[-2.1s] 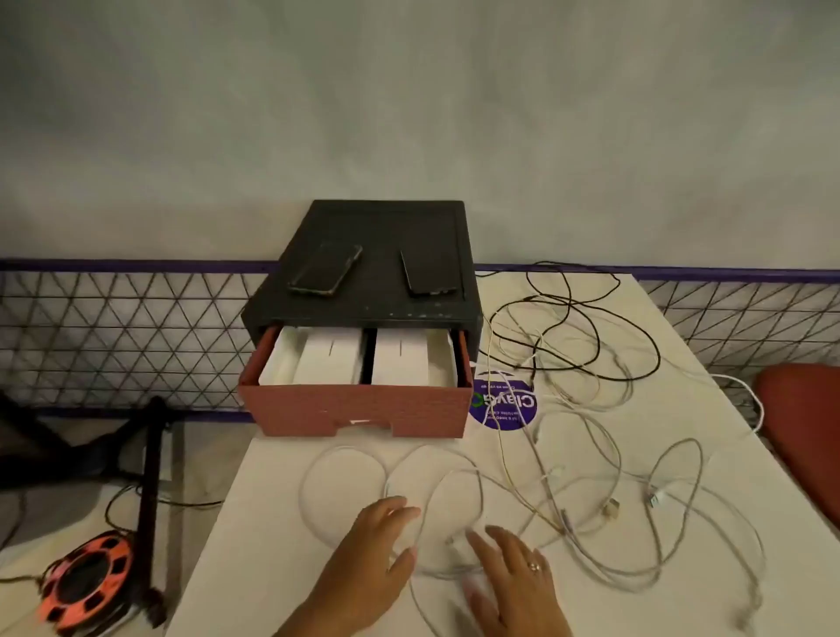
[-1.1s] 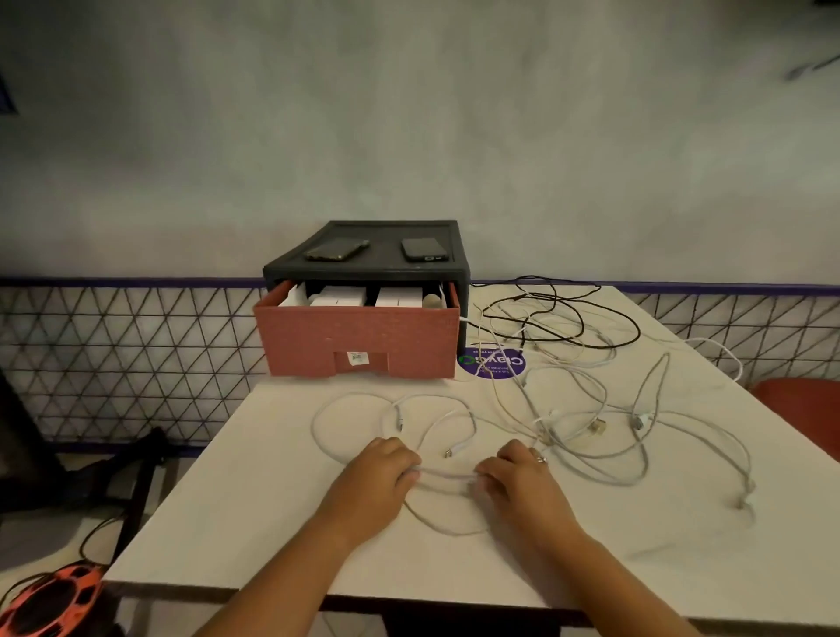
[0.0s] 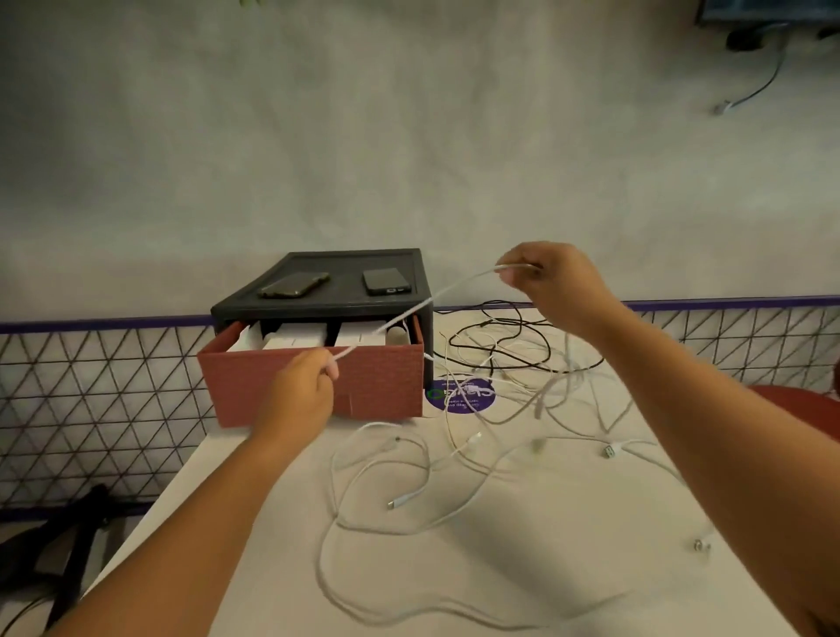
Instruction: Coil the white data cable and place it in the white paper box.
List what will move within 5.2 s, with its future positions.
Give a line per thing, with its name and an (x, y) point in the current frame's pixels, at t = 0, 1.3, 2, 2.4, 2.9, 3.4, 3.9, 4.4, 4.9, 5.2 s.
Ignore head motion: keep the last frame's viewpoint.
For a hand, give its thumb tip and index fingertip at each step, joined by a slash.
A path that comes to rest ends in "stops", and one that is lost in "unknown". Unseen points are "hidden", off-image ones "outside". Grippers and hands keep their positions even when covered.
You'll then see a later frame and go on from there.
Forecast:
white data cable: (479, 273) (469, 302) (491, 348) (465, 402) (417, 458) (421, 361) (391, 431) (394, 384) (406, 385) (422, 369)
left hand: (317, 370)/(335, 379) (316, 345)/(323, 354) (329, 380)/(344, 379) (326, 409)/(344, 404) (350, 372)/(366, 397) (312, 348)/(325, 359) (308, 335)/(336, 327) (383, 363)/(414, 383) (383, 351)/(401, 381) (397, 381)/(402, 374)
right hand: (500, 267)/(493, 274) (498, 239)/(490, 227) (536, 254)/(522, 240) (541, 327)/(527, 330) (434, 375)/(405, 367) (473, 399)/(465, 404) (417, 473)/(409, 476) (395, 409)/(381, 403) (419, 348)/(409, 383) (444, 325)/(433, 361)

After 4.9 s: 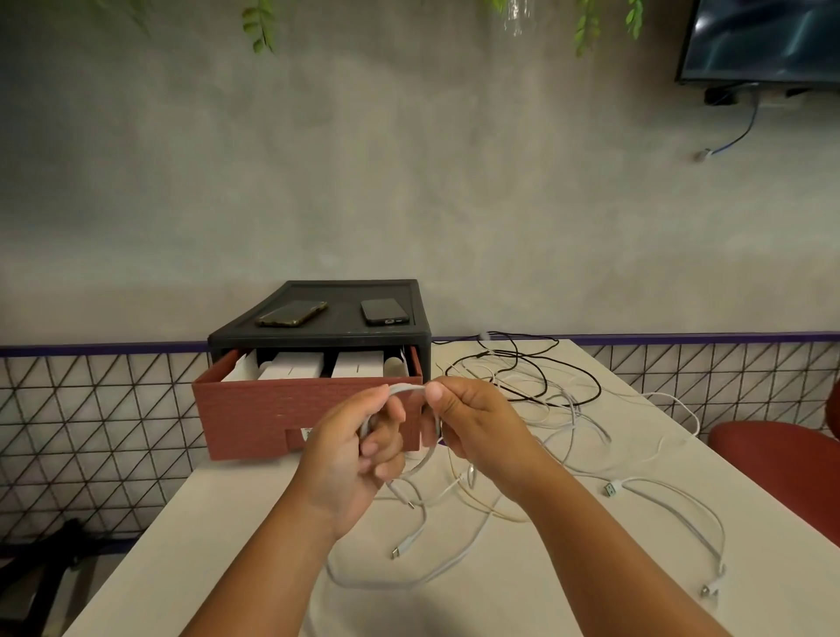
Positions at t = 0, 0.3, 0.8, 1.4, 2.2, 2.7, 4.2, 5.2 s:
white data cable: (409, 420) (425, 403) (435, 395) (438, 393) (440, 395) (387, 372) (368, 389) (404, 417)
left hand: (388, 385)/(405, 416) (399, 415)/(404, 408) (362, 406)/(380, 388) (415, 403)/(439, 379) (404, 388)/(423, 426) (343, 358)/(380, 331) (341, 385)/(379, 367) (433, 409)/(439, 426)
right hand: (422, 382)/(413, 418) (447, 359)/(436, 395) (462, 354)/(449, 391) (467, 364)/(454, 397) (468, 349)/(457, 388) (479, 382)/(475, 396) (471, 367)/(470, 378) (404, 480)/(411, 482)

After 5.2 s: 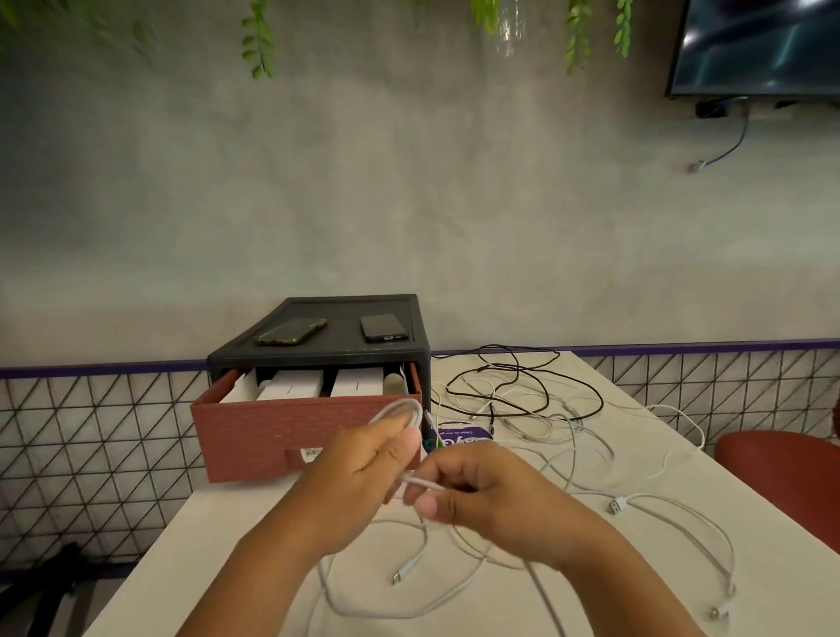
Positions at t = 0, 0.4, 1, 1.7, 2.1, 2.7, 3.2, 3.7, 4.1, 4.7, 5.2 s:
white data cable: (400, 440) (411, 434) (396, 428) (435, 467) (442, 466) (461, 488) (431, 480) (422, 454) (467, 472) (447, 494) (444, 478)
left hand: (429, 432)/(436, 449) (399, 404)/(429, 445) (349, 395)/(377, 412) (384, 433)/(403, 465) (393, 438)/(419, 469) (435, 474)/(459, 466) (386, 448)/(391, 488) (359, 436)/(382, 472) (464, 495)/(455, 482) (403, 459)/(413, 497) (393, 454)/(400, 492)
right hand: (401, 505)/(408, 508) (490, 422)/(500, 439) (508, 415)/(508, 432) (505, 447)/(493, 449) (485, 463)/(460, 466) (478, 513)/(460, 479) (495, 492)/(446, 441) (445, 501)/(435, 440) (494, 458)/(493, 448) (457, 499)/(470, 473) (476, 495)/(462, 474)

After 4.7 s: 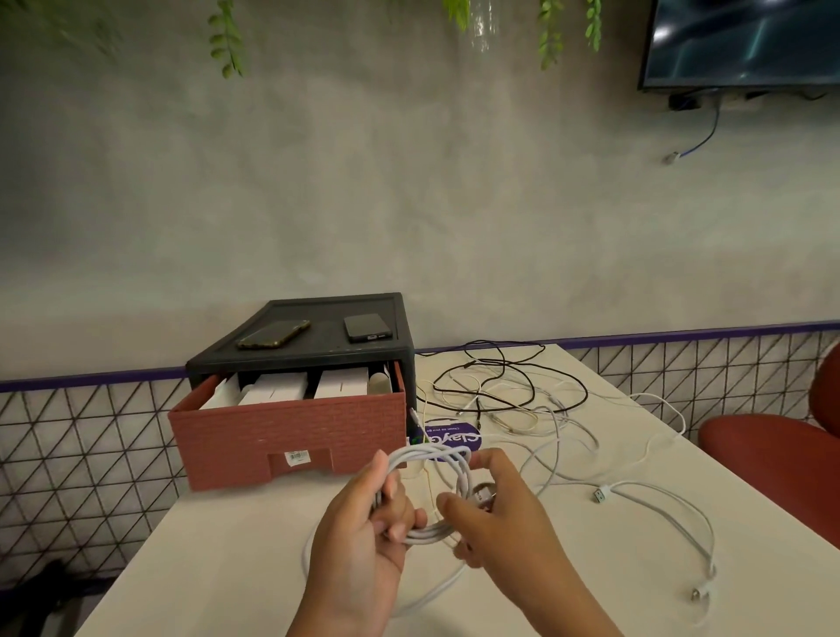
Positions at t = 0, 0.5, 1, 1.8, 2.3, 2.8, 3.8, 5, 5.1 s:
white data cable: (427, 491) (422, 475) (425, 496) (425, 502) (503, 539) (531, 617) (512, 589) stops
red plastic drawer: (290, 427) (290, 427) (290, 427) (290, 427) (290, 427) (290, 427) (290, 427) (285, 443) (280, 451)
left hand: (381, 458)/(392, 496) (370, 453)/(379, 491) (385, 438)/(381, 489) (371, 454)/(397, 468) (488, 535)/(511, 546) outside/(557, 636) (382, 468)/(386, 442) (264, 440)/(294, 448) (259, 448)/(288, 455)
right hand: (438, 496)/(451, 468) (454, 491)/(441, 471) (443, 518)/(476, 558) (462, 530)/(466, 557) (531, 538)/(515, 519) (566, 591)/(550, 589) (496, 479)/(481, 474) (394, 351)/(395, 339) (392, 353)/(394, 339)

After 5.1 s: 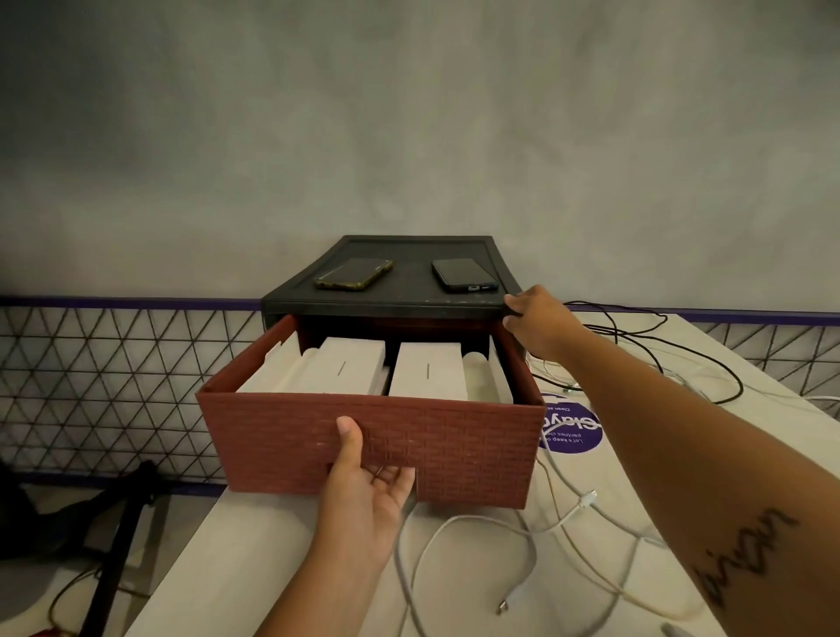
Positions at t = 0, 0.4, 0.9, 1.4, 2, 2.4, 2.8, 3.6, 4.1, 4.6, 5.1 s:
red plastic drawer: (373, 420) (364, 462) (363, 465) (361, 466) (367, 436) (386, 407) (389, 381) stops
white paper box: (440, 372) (440, 372) (440, 372) (449, 408) (444, 329) (373, 338) (390, 423) (481, 518) outside outside (528, 630)
left hand: (349, 415)/(378, 423) (328, 463)/(368, 474) (423, 445)/(435, 472) (448, 414)/(412, 381) (409, 328)/(414, 331) (343, 348)/(359, 336) (356, 434)/(385, 420) (464, 565)/(439, 494) outside/(434, 552) outside/(437, 542) outside/(430, 539)
right hand: (505, 311)/(505, 292) (515, 332)/(508, 294) (530, 400)/(500, 363) (510, 470)/(517, 448) (513, 415)/(532, 426) (510, 377)/(526, 386) (500, 354)/(511, 360) (579, 580)/(561, 492) outside/(621, 579) outside outside

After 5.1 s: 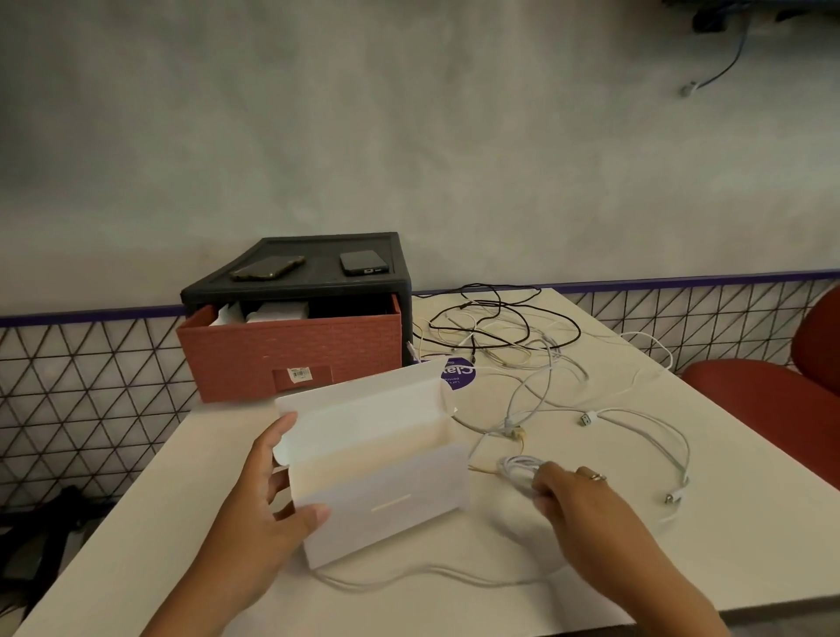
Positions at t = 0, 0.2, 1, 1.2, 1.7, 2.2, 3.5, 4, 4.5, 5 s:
white data cable: (528, 475) (540, 440) (443, 446) (439, 456) (432, 444) (416, 439) (291, 360) hidden hidden hidden
white paper box: (375, 470) (383, 469) (418, 471) (414, 469) (407, 458) (387, 456) (289, 386) stops
white data cable: (361, 586) (361, 586) (361, 586) (361, 586) (361, 586) (361, 586) (361, 586) (361, 586) (419, 583) (450, 507)
left hand: (322, 511)/(304, 418) (329, 513)/(313, 417) (356, 508)/(345, 405) (354, 508)/(345, 404) (343, 498)/(331, 398) (326, 484)/(314, 395) (238, 396)/(241, 365) (271, 438)/(267, 412) (391, 561)/(396, 538) (381, 550)/(360, 587)
right hand: (536, 479)/(540, 494) (554, 446)/(565, 469) (475, 408)/(454, 422) (463, 432)/(454, 444) (471, 426)/(450, 441) (468, 427)/(439, 423) (342, 391)/(347, 367) (396, 399)/(392, 386) (426, 588)/(427, 569) (555, 468)/(559, 478)

